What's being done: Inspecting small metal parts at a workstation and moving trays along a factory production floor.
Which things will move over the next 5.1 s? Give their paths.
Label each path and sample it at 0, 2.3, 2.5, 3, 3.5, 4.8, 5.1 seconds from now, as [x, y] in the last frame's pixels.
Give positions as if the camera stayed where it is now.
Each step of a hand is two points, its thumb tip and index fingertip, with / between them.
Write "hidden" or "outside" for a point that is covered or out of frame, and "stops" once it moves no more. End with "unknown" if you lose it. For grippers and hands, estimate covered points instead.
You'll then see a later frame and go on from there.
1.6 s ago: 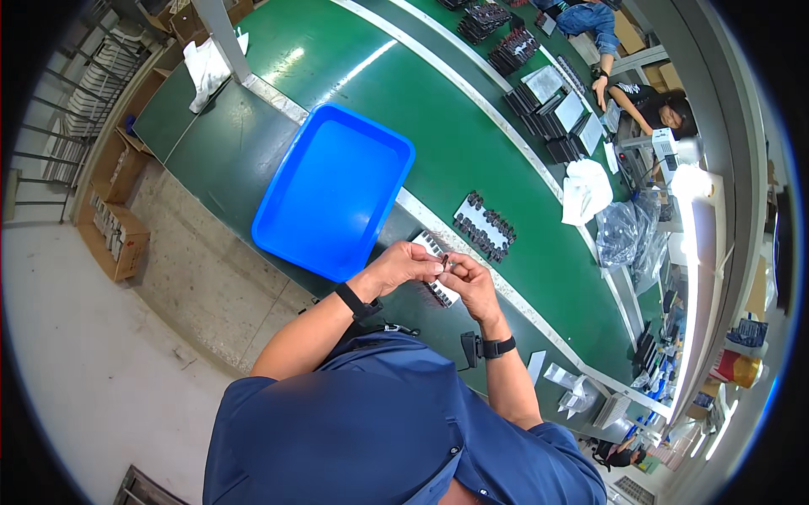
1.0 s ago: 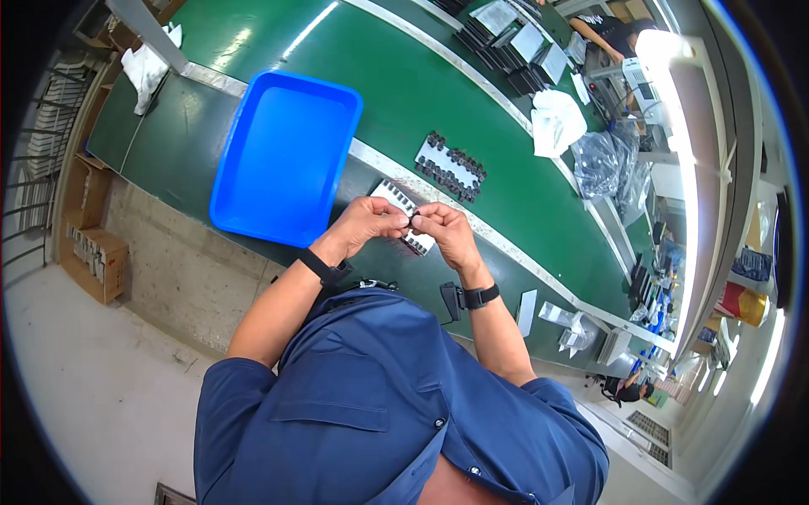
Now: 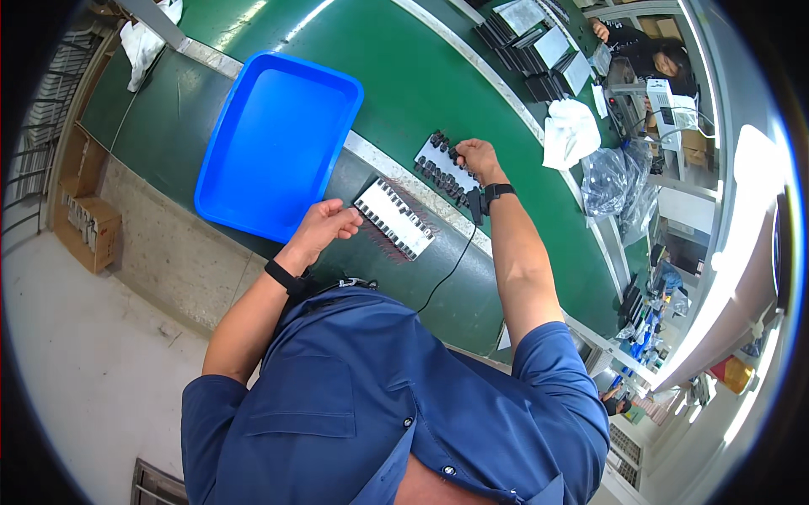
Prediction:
small black part with wires: [455, 153] [438, 161] [441, 159] [438, 161] [438, 158] [456, 175] [461, 180]
right hand: [457, 146]/[457, 148] [431, 163]/[438, 164] [433, 163]/[439, 164] [429, 165]/[435, 157] [433, 161]/[438, 157] [448, 177]/[458, 170] [452, 181]/[460, 176]

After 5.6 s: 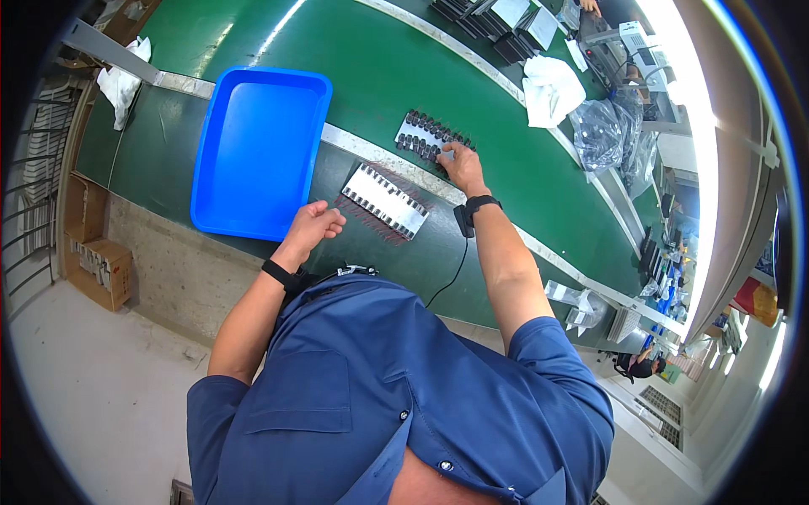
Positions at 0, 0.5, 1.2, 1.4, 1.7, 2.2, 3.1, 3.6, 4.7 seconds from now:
small black part with wires: [446, 154] [452, 157] [458, 166] [459, 163] stops
right hand: [439, 157]/[446, 149] [446, 160]/[451, 156] [453, 171]/[457, 161] [454, 167]/[459, 160] [466, 161]/[470, 159] [462, 172]/[465, 175] [451, 192]/[449, 204] [468, 307]/[459, 310] [489, 315]/[475, 317]

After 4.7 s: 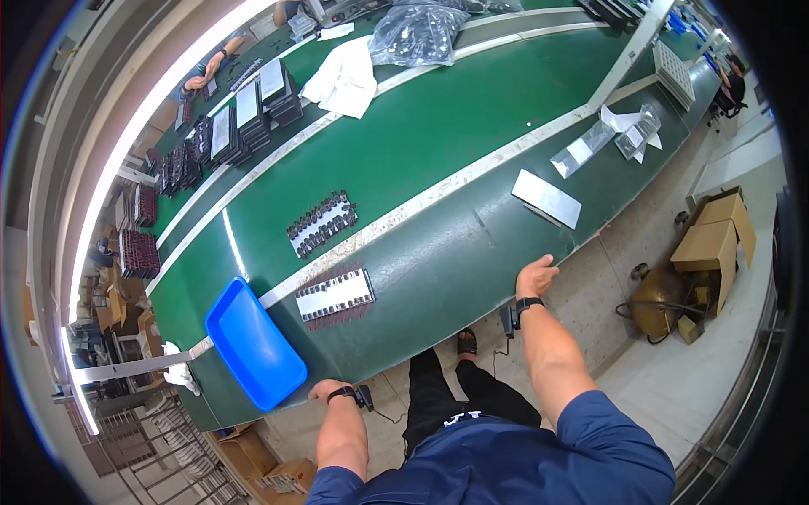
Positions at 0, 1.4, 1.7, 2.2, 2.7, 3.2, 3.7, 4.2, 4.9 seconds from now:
left hand: [314, 388]/[328, 387] [351, 395]/[336, 390] [347, 393]/[332, 390] [344, 399]/[333, 397] [344, 399]/[335, 399] [340, 403]/[333, 401] [342, 398]/[333, 398] [311, 395]/[330, 390] [315, 397]/[335, 392]

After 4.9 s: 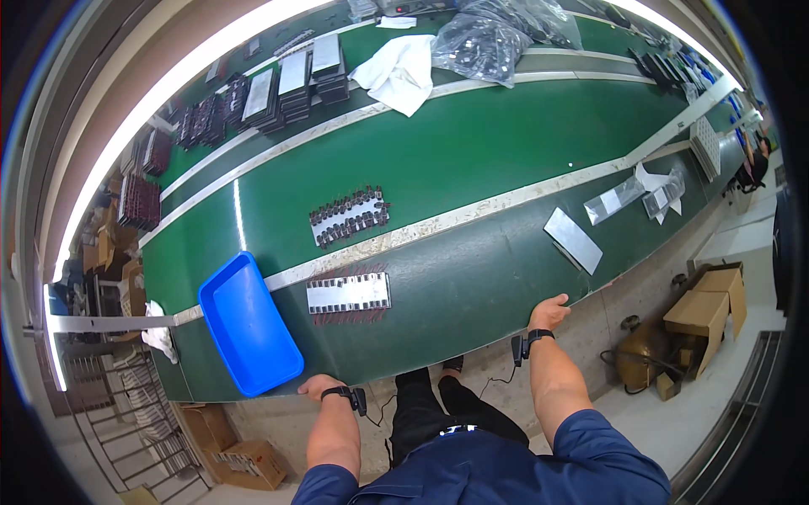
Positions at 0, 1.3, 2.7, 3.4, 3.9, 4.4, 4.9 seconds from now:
left hand: [301, 390]/[321, 387] [301, 390]/[321, 387] [333, 385]/[322, 388] [325, 393]/[316, 394] [326, 394]/[318, 393] [300, 388]/[316, 384] [300, 389]/[319, 384]

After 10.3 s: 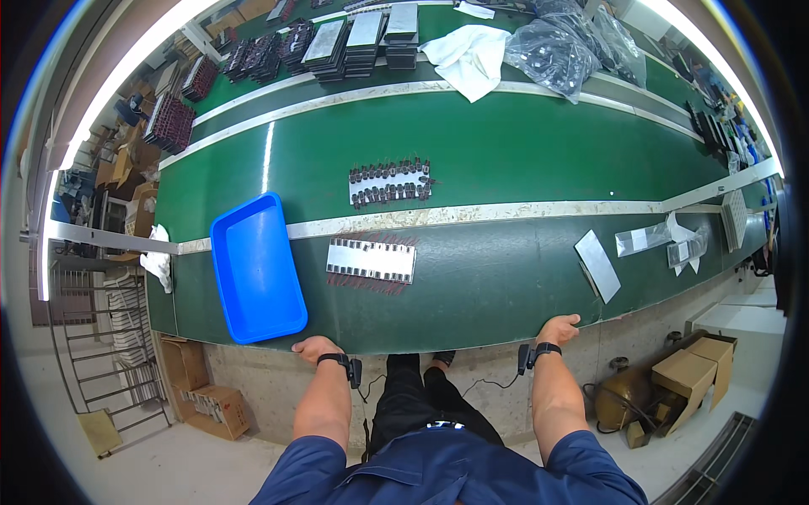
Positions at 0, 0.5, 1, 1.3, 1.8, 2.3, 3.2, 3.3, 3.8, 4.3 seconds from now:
left hand: [294, 348]/[314, 347] [309, 339]/[323, 349] [306, 114]/[296, 103] [341, 265]/[338, 281] [284, 357]/[297, 348] [277, 354]/[301, 349] stops

